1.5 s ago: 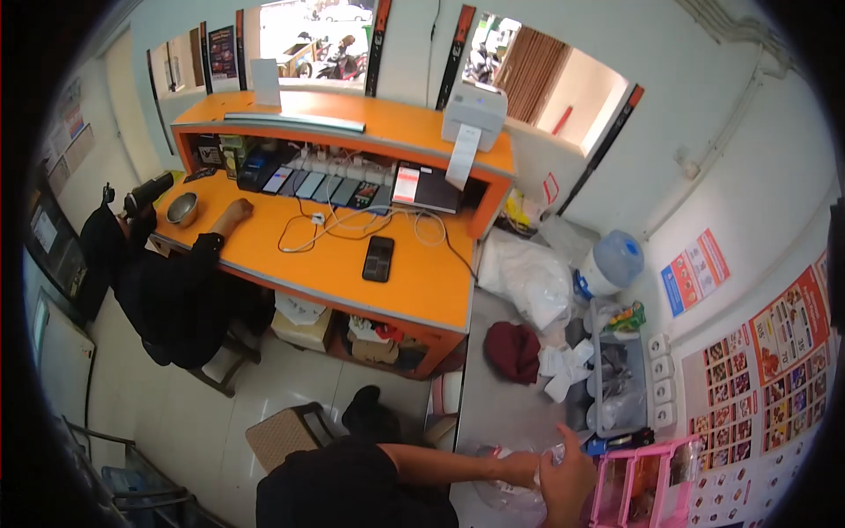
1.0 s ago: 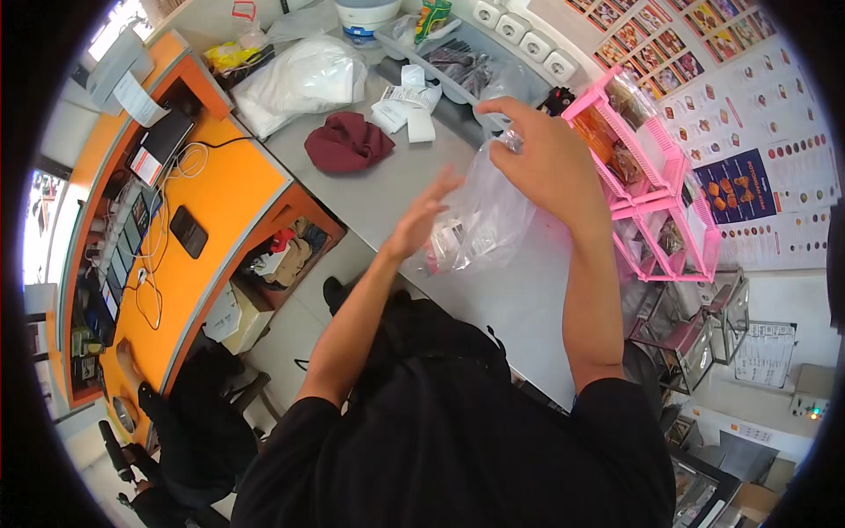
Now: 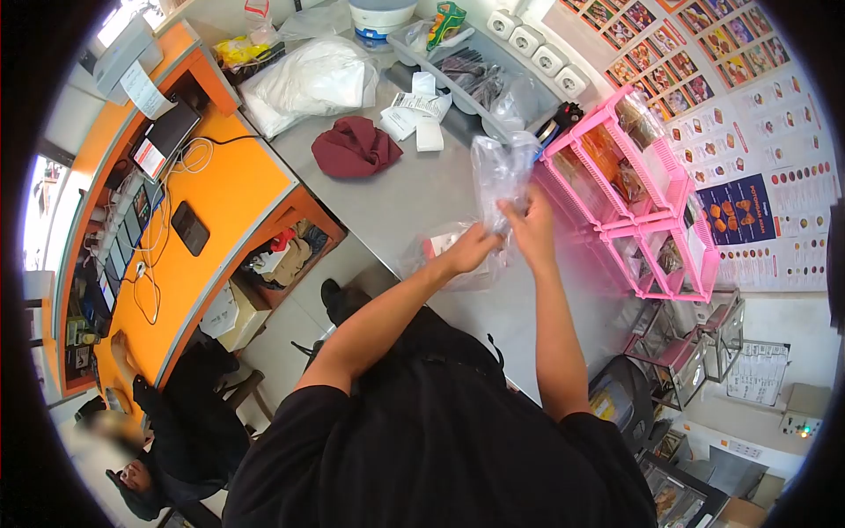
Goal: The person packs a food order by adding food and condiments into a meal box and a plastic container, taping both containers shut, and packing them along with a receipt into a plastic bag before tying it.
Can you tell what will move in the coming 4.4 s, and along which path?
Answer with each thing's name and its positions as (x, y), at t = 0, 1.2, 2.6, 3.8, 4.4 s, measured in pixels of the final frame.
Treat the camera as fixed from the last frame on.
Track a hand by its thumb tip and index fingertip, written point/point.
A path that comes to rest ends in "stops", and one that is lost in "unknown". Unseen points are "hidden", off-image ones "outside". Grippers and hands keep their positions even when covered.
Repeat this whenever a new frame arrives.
clear plastic bag with packed food order: (483, 224) (474, 239) (265, 269) (140, 270) (145, 289)
left hand: (502, 242)/(507, 233) (473, 273)/(476, 233) (251, 285)/(270, 297) (124, 300)/(139, 302) (129, 311)/(125, 298)
right hand: (496, 208)/(506, 194) (457, 246)/(457, 234) (309, 239)/(315, 268) (147, 199)/(157, 211) (179, 288)/(187, 288)

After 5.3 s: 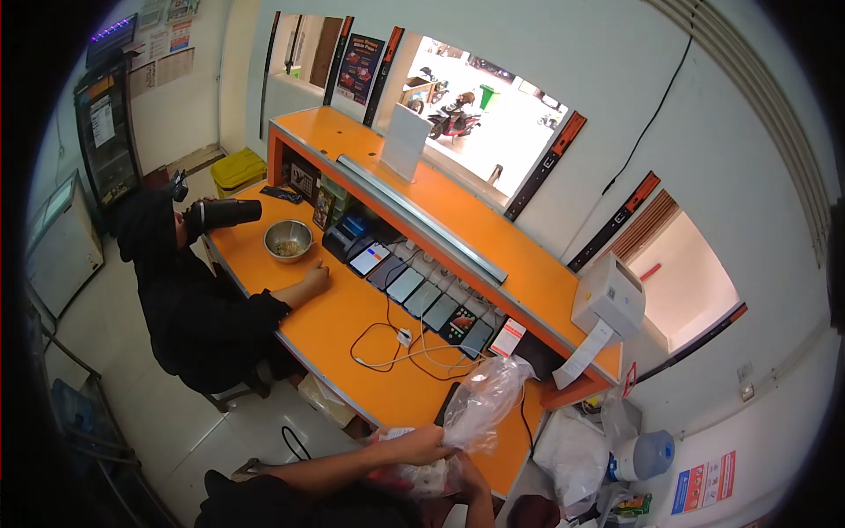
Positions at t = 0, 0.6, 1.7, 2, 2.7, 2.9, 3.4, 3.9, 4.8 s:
clear plastic bag with packed food order: (446, 436) (418, 399) (415, 394) (421, 409) (461, 425) (468, 478) outside outside outside
left hand: (454, 453)/(448, 453) (420, 420)/(421, 416) (415, 414)/(426, 406) (424, 418)/(434, 409) (460, 436)/(474, 427) (474, 479)/(487, 469) outside outside outside
right hand: (456, 450)/(444, 453) (429, 470)/(426, 461) (403, 498)/(388, 490) (471, 420)/(454, 407) (472, 465)/(468, 455) (489, 476)/(478, 470) outside outside (611, 498)/(608, 500)

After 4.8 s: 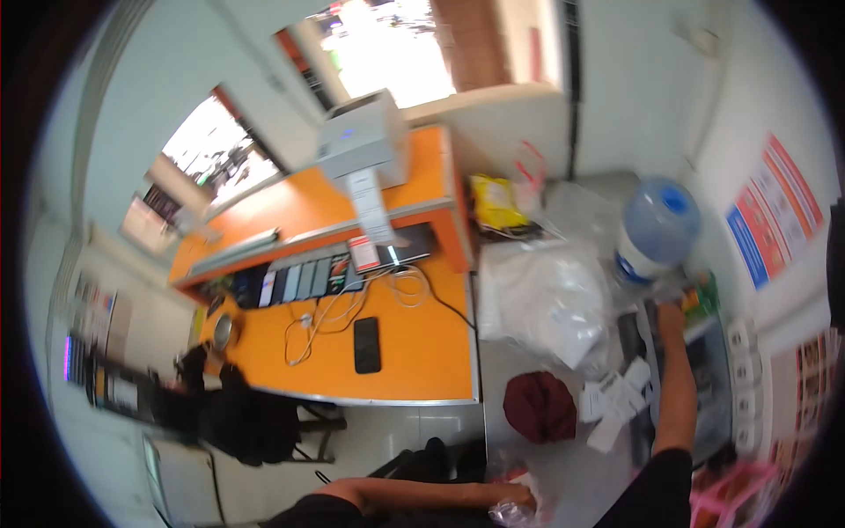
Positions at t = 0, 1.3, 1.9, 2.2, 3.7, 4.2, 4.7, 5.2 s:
clear plastic bag with packed food order: (512, 494) (527, 506) (518, 521) (507, 516) (512, 524) (512, 521) (535, 505) (527, 511)
left hand: (519, 522)/(521, 517) (525, 510)/(540, 503) (528, 518)/(535, 510) (519, 522)/(524, 517) (531, 526)/(534, 522) (535, 525)/(533, 518) (540, 476)/(538, 471) (529, 515)/(534, 510)
right hand: (660, 308)/(660, 312) (570, 505)/(565, 496) (554, 516)/(560, 514) (542, 496)/(549, 492) (525, 502)/(536, 494) (525, 513)/(539, 504) outside outside

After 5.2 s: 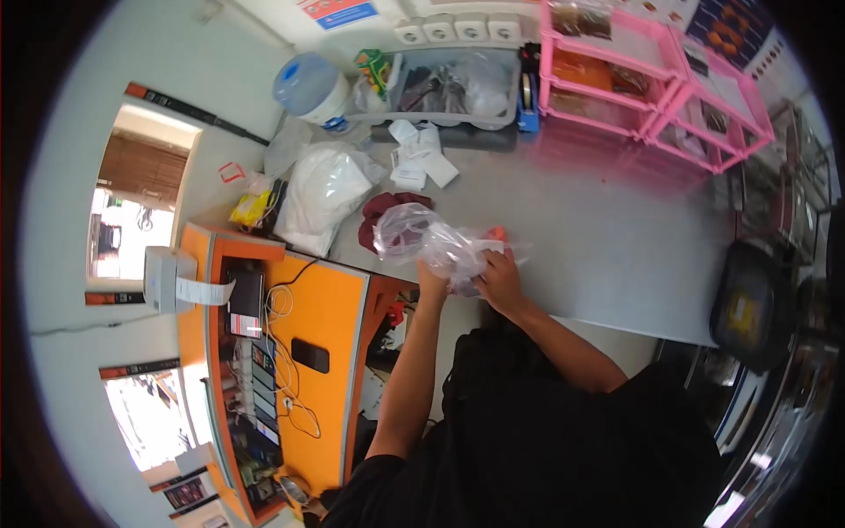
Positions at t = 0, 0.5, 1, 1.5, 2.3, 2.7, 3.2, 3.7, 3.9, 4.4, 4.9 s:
clear plastic bag with packed food order: (449, 251) (453, 256) (447, 261) (450, 261) (450, 260) (448, 261) (447, 260) (448, 259) (449, 259) (451, 262) (470, 257)
left hand: (451, 249)/(453, 245) (450, 252)/(452, 246) (435, 252)/(445, 246) (454, 259)/(457, 251) (451, 261)/(458, 249) (446, 257)/(454, 248) (438, 252)/(450, 251) (447, 257)/(456, 251) (447, 257)/(457, 250) (458, 267)/(458, 255) (464, 264)/(455, 248)
right hand: (474, 275)/(474, 262) (469, 257)/(469, 256) (467, 257)/(463, 264) (468, 258)/(467, 266) (469, 248)/(466, 254) (467, 249)/(463, 259) (466, 251)/(462, 259) (466, 251)/(461, 258) (466, 250)/(461, 258) (465, 243)/(466, 248) (469, 244)/(467, 245)

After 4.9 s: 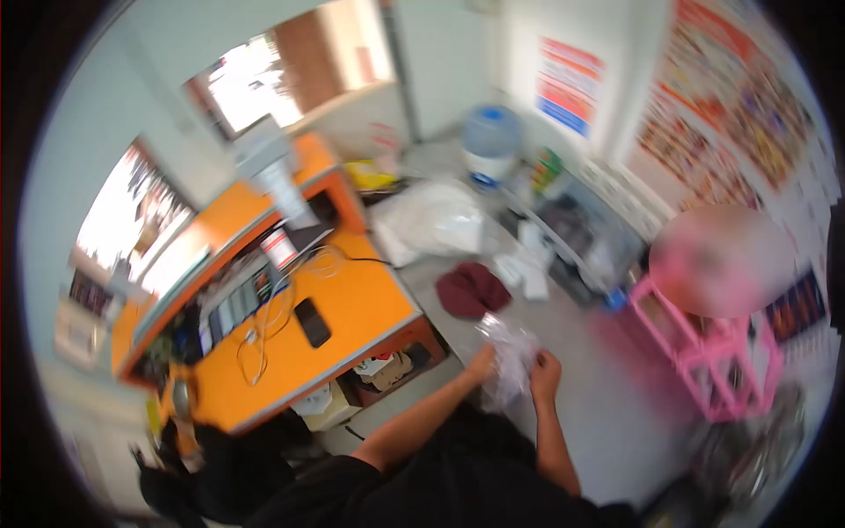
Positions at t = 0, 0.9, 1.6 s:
left hand: (500, 364)/(502, 347) (521, 366)/(522, 351) (523, 367)/(523, 359)
right hand: (533, 356)/(530, 355) (531, 366)/(532, 357) (519, 382)/(526, 369)

